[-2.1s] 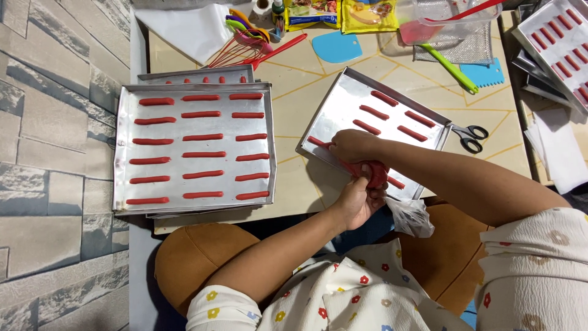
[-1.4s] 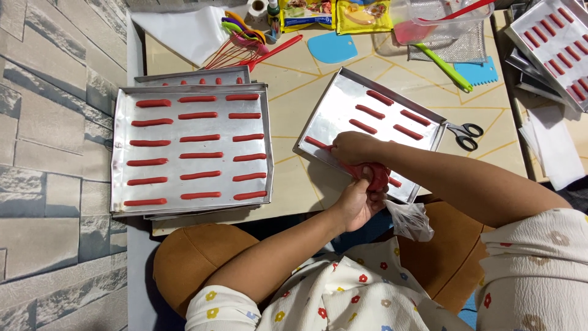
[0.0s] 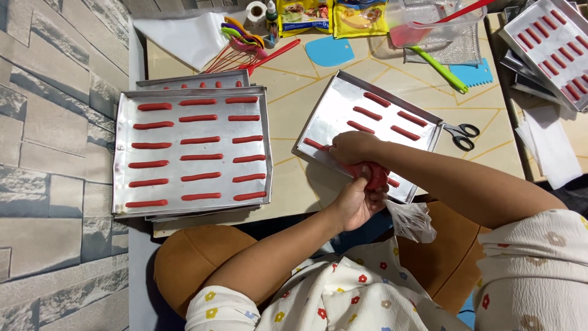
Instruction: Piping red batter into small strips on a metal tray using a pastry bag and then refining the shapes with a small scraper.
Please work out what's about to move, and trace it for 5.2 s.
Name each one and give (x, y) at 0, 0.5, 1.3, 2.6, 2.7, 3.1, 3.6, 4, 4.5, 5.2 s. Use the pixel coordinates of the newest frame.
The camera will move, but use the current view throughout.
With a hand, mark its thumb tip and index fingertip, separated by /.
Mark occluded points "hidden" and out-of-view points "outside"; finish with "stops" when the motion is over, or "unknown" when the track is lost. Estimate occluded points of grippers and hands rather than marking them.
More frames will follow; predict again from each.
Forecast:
pastry bag of red batter: (374, 176) (368, 171) (380, 174) (359, 157) (361, 158) (363, 162) (370, 161) (365, 158) (357, 153) (359, 154)
left hand: (366, 166)/(379, 181) (360, 162)/(376, 175) (374, 166)/(386, 176) (375, 172)/(357, 163) (377, 173)/(361, 164) (379, 174)/(368, 168) (390, 160)/(386, 171) (373, 150)/(368, 165) (361, 143)/(364, 158) (361, 143)/(364, 158)
right hand: (333, 150)/(337, 155) (345, 149)/(349, 157) (338, 146)/(343, 149) (346, 146)/(344, 137) (344, 144)/(343, 135) (346, 138)/(345, 141) (351, 125)/(349, 132) (327, 129)/(339, 139) stops

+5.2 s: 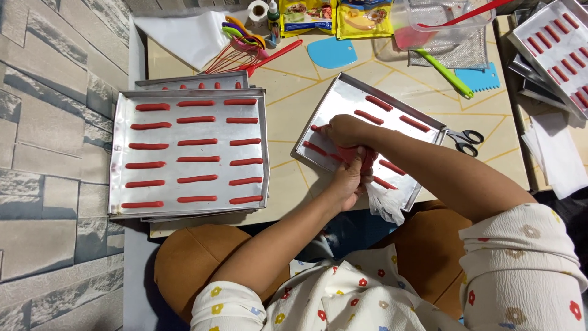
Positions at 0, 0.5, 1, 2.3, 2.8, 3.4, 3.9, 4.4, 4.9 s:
pastry bag of red batter: (358, 157) (363, 160) (366, 162) (375, 167) (374, 152) (363, 153) (356, 158) (357, 160) (373, 165)
left hand: (361, 146)/(364, 162) (367, 150)/(369, 166) (375, 153)/(373, 171) (384, 158)/(379, 178) (398, 168)/(379, 159) (387, 173)/(368, 159) (374, 174)/(354, 162) (373, 177)/(352, 167) (390, 183)/(369, 170)
right hand: (324, 132)/(336, 138) (330, 132)/(338, 140) (337, 135)/(343, 141) (342, 146)/(348, 149) (354, 147)/(364, 124) (351, 140)/(354, 143) (341, 144)/(344, 144) (343, 142)/(344, 147) (394, 81)/(392, 78)

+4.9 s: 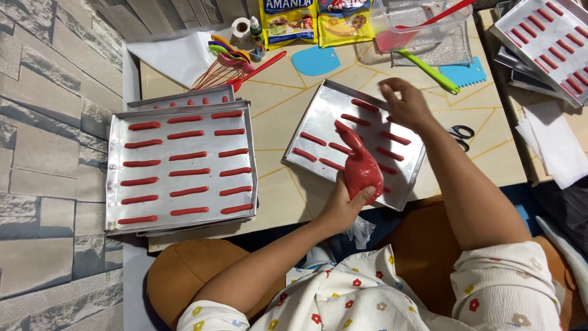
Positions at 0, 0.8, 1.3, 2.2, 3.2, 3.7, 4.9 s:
pastry bag of red batter: (361, 168) (362, 171) (354, 172) (345, 166) (347, 168) (352, 170) (363, 175)
metal baking tray: (358, 144) (350, 164) stops
left hand: (378, 185)/(358, 173) (372, 185)/(362, 172) (365, 173)/(363, 175) (348, 158)/(351, 174) (354, 167)/(352, 173) (358, 163)/(358, 178) (369, 166)/(364, 187)
right hand: (379, 85)/(377, 81) (385, 121)/(368, 117) (331, 138)/(329, 152) (312, 144)/(324, 147) (312, 144)/(324, 148) (320, 146)/(329, 150) (331, 152)/(338, 153)

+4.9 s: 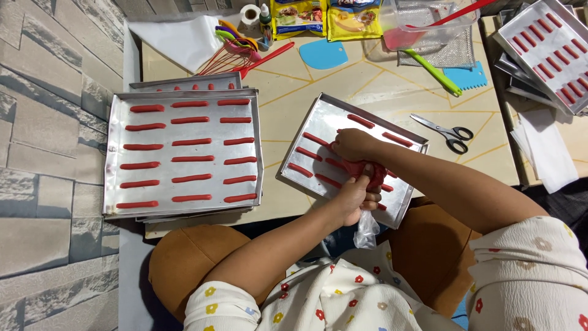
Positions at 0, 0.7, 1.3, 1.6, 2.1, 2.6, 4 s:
pastry bag of red batter: (365, 171) (364, 152) (356, 151) (356, 153) (362, 151) (367, 151) (349, 146)
left hand: (373, 162)/(367, 182) (379, 162)/(366, 152) (367, 173)/(356, 161) (366, 173)/(355, 163) (377, 170)/(361, 162) (379, 159)/(376, 165) (357, 138)/(352, 157)
right hand: (334, 146)/(340, 148) (343, 139)/(353, 124) (346, 139)/(347, 144) (348, 139)/(348, 146) (350, 128)/(348, 137) (347, 118)/(346, 129) (320, 124)/(331, 127)

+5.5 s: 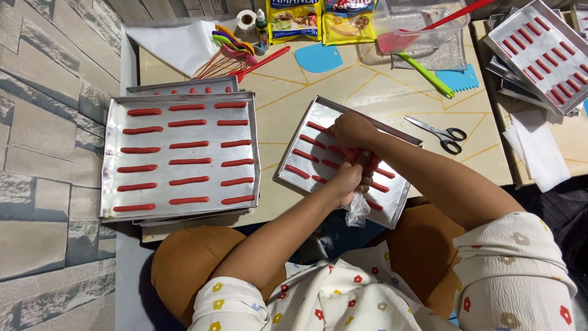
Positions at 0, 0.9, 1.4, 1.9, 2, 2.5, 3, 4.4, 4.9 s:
pastry bag of red batter: (361, 157) (374, 160) (367, 145) (363, 149) (363, 149) (370, 137) (365, 138) (359, 137) (365, 140)
left hand: (370, 151)/(366, 167) (385, 159)/(380, 174) (381, 164)/(382, 166) (374, 164)/(363, 158) (374, 164)/(365, 158) (382, 145)/(382, 160) (374, 130)/(372, 146) (368, 131)/(362, 148) (375, 134)/(372, 150)
right hand: (336, 129)/(340, 134) (345, 132)/(347, 140) (344, 138)/(355, 124) (352, 132)/(354, 139) (349, 128)/(351, 138) (352, 110)/(356, 117) (335, 118)/(343, 119) (329, 112)/(339, 119) (340, 116)/(345, 121)

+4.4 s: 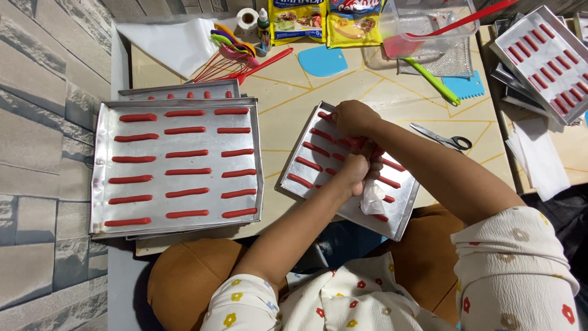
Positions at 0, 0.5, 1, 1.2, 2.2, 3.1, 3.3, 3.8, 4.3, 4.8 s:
pastry bag of red batter: (365, 146) (371, 149) (373, 152) (374, 152) (389, 125) (439, 79) (432, 66) (413, 7) (414, 13) (414, 13)
metal baking tray: (351, 169) (351, 169) (351, 169) (351, 169) (351, 169) (357, 170) (361, 171) (356, 174) (349, 172) (334, 161)
left hand: (375, 140)/(368, 158) (381, 144)/(378, 161) (385, 151)/(382, 165) (386, 150)/(383, 165) (406, 166)/(381, 116) (325, 149)/(321, 133) (336, 156)/(339, 142) (308, 160)/(307, 146) (292, 159)/(290, 147) (277, 161)/(277, 149)
right hand: (333, 119)/(343, 126) (345, 123)/(349, 128) (351, 128)/(353, 130) (351, 128)/(354, 131) (371, 137)/(381, 102) (438, 68)/(445, 73) (432, 58)/(436, 60) outside/(420, 0) (469, 34)/(461, 30) (455, 96)/(466, 91)

